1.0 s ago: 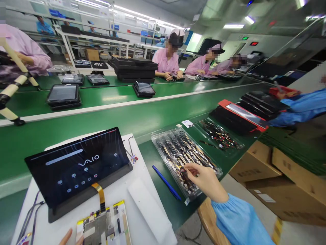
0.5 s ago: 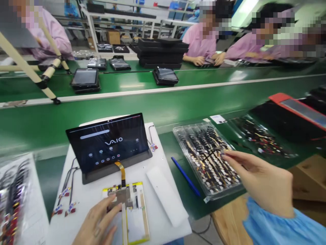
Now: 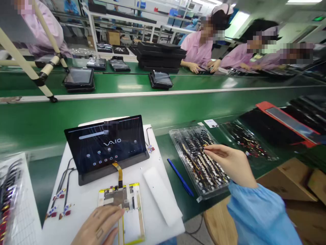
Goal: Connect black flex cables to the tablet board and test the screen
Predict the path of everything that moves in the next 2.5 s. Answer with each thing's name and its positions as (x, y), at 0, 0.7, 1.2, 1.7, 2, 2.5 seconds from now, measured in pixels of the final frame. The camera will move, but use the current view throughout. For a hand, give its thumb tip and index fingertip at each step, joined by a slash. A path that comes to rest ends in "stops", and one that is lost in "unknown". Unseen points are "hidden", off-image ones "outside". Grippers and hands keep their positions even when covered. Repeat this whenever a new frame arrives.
black flex cable: (198, 152) (131, 186) (141, 181) (139, 180) stops
left hand: (114, 227)/(123, 212) (124, 213)/(132, 206) (123, 212)/(132, 206) (125, 215)/(135, 206) (126, 219)/(134, 209) (126, 218)/(132, 210)
right hand: (210, 149)/(212, 148) (145, 208)/(140, 207) (144, 206)/(139, 205) stops

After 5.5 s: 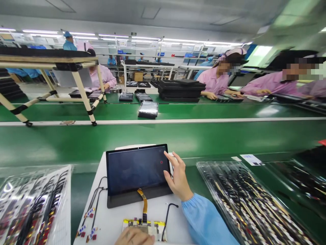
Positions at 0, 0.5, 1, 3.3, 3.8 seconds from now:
right hand: (165, 169)/(167, 154) (170, 169)/(170, 154) (176, 202)/(175, 203) (184, 201)/(180, 202) (183, 207)/(178, 204)

